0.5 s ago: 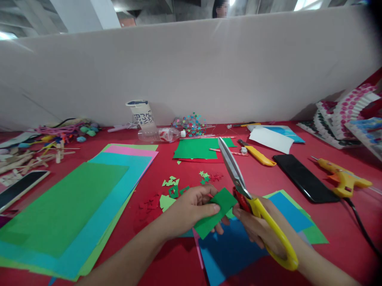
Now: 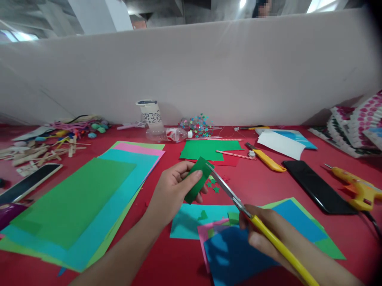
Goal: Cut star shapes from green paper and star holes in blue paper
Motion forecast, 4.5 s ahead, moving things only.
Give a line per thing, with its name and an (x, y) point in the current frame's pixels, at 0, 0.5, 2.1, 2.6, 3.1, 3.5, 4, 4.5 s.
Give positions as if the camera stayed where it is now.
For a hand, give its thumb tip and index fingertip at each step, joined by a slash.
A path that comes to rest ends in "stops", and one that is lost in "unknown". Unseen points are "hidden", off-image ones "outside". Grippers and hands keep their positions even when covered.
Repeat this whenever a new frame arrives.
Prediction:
yellow-handled scissors: (248, 214) (249, 219) (248, 218) (248, 217) (247, 215) (247, 216) (245, 218) (240, 218)
small dark green paper piece: (199, 180) (203, 185) (204, 188) (203, 189) (201, 194) (205, 198) (212, 199) (217, 200)
left hand: (204, 170)/(203, 176) (207, 175)/(209, 180) (207, 175)/(207, 184) (207, 174)/(209, 184) (206, 175)/(205, 179) (209, 179)/(209, 186) stops

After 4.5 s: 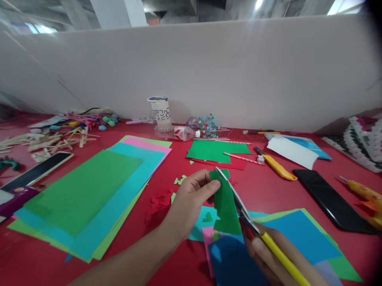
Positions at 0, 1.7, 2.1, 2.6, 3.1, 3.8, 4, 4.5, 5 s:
yellow-handled scissors: (252, 225) (267, 218) (262, 218) (257, 222) (255, 221) (262, 218) (266, 216) (264, 216) (257, 222)
small dark green paper piece: (226, 203) (228, 188) (234, 193) (226, 198) (227, 196) (220, 178) (232, 187) (222, 172) (230, 195)
left hand: (222, 180)/(222, 188) (239, 203)/(232, 182) (233, 194)/(240, 193) (249, 212)/(223, 174) (236, 195)/(232, 188) (211, 176)/(209, 169) (223, 190)/(230, 182) (209, 173)/(205, 174) (234, 188)/(229, 172)
right hand: (260, 236)/(258, 256) (259, 226)/(250, 245) (256, 230)/(251, 246) (247, 230)/(250, 247) (244, 226)/(244, 240) (250, 221)/(255, 240) (253, 221)/(253, 239) (251, 218)/(256, 240) (246, 228)/(246, 243)

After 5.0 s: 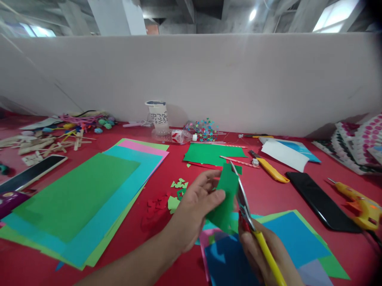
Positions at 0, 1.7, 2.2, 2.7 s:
small dark green paper piece: (225, 197) (193, 196) stops
left hand: (228, 190)/(225, 175) (208, 179)/(208, 183) stops
right hand: (240, 230)/(241, 245) (253, 242)/(247, 244) unknown

